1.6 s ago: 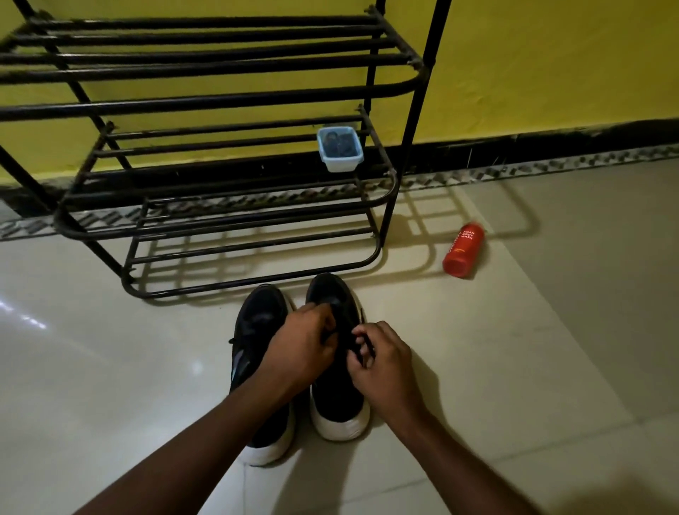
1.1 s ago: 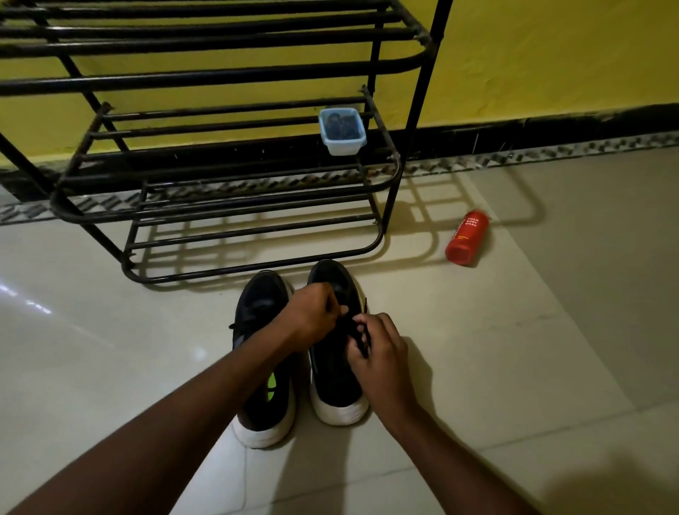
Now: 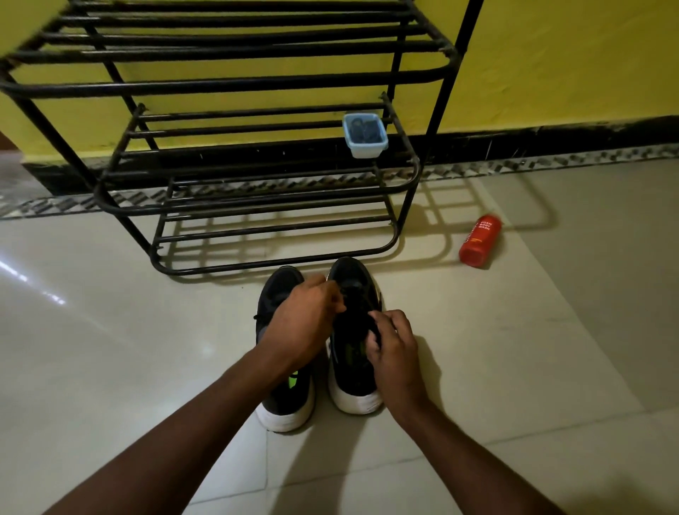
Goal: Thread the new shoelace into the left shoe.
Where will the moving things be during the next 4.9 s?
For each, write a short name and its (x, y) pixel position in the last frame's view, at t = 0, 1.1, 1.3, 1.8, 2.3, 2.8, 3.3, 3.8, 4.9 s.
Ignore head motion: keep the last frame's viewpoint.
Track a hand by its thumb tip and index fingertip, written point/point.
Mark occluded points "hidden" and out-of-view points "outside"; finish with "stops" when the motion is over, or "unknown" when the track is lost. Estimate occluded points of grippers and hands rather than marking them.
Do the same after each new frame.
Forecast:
black shoelace: (355, 313) (374, 229) (374, 226) (376, 228) (362, 318) (363, 317) (356, 309) (330, 297) (374, 277)
left hand: (336, 301)/(340, 301) (363, 190)/(366, 190) (368, 186)/(368, 189) (375, 192)/(374, 194) (321, 275)/(320, 273) (356, 303)/(348, 311) (338, 266)/(343, 270) (311, 270)/(310, 278) (363, 284)/(359, 275)
right hand: (372, 336)/(370, 314) (392, 195)/(393, 184) (392, 191)/(395, 180) (391, 196)/(392, 186) (387, 264)/(385, 263) (385, 302)/(385, 306) (361, 326)/(363, 308) (342, 320)/(349, 292) (402, 256)/(394, 260)

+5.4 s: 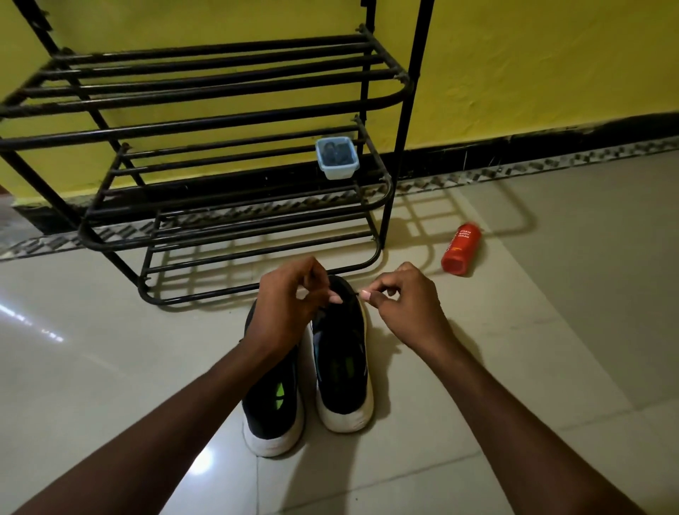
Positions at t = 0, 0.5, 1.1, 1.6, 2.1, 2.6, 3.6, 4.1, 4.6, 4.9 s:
black shoelace: (348, 303) (339, 320) (342, 337) (344, 339) (349, 323) (361, 321) (354, 318) stops
left hand: (335, 296)/(328, 289) (318, 314)/(306, 320) (294, 327)/(285, 329) (298, 330)/(290, 335) (329, 301)/(334, 325) (341, 322)/(348, 311) (349, 319)/(349, 313) (346, 318)/(338, 299) (333, 308)/(334, 299) (333, 301)/(328, 300)
right hand: (361, 292)/(364, 298) (387, 304)/(385, 304) (398, 322)/(404, 317) (384, 314)/(384, 319) (371, 314)/(371, 327) (383, 296)/(370, 313) (362, 320)/(363, 308) (347, 316)/(347, 313) (367, 305)/(367, 303) (371, 317)/(362, 311)

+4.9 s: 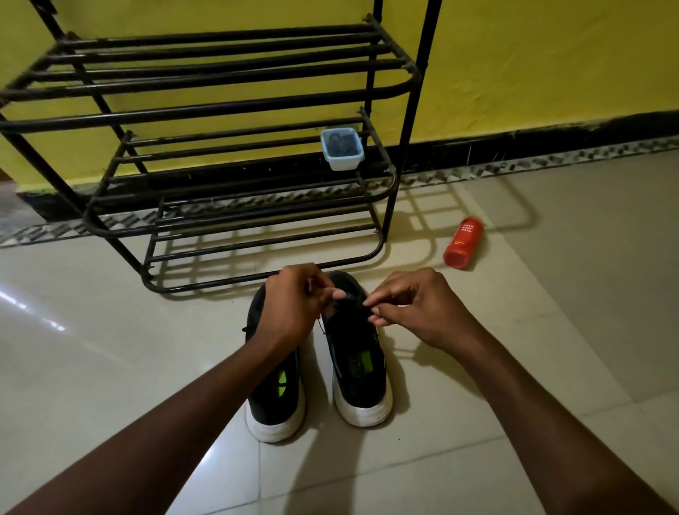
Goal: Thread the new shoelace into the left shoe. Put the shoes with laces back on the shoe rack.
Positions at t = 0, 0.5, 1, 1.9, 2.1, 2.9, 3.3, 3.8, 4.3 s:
black sneaker with white sole: (356, 350) (356, 350) (356, 350) (356, 350) (356, 350) (356, 350) (356, 350) (341, 351) (309, 332)
black sneaker with white sole: (275, 364) (275, 364) (275, 364) (275, 364) (275, 364) (275, 364) (275, 364) (263, 360) (214, 343)
black shoelace: (352, 306) (356, 298) (353, 302) (351, 310) (350, 324) (350, 329) (341, 327) stops
left hand: (337, 290)/(331, 290) (352, 284)/(350, 293) (362, 309)/(352, 309) (322, 314)/(327, 302) (302, 321)/(307, 313) (288, 327)/(296, 324) (298, 344)/(299, 328) (255, 422)/(273, 401) (225, 419)/(236, 383)
right hand: (375, 307)/(366, 300) (368, 289)/(369, 284) (363, 301)/(353, 288) (386, 307)/(383, 299) (401, 321)/(404, 312) (410, 332)/(415, 326) (385, 338)/(394, 325) (360, 411)/(363, 394) (327, 393)/(332, 373)

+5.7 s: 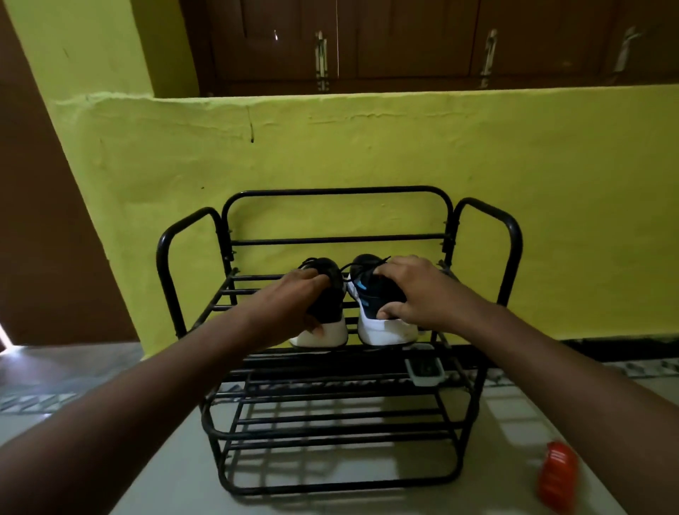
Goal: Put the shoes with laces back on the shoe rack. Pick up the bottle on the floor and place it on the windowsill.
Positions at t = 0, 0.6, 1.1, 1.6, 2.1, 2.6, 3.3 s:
red pump bottle: (557, 476) (557, 476) (557, 476) (559, 462) outside outside (497, 22)
left hand: (320, 325)/(331, 282) (516, 451)/(500, 413) (549, 477)/(535, 456) (567, 476)/(558, 470) outside/(674, 331) outside (498, 42)/(484, 39)
right hand: (375, 311)/(374, 271) (544, 407)/(551, 407) (601, 470)/(601, 462) (564, 444)/(575, 452) outside outside (493, 3)/outside

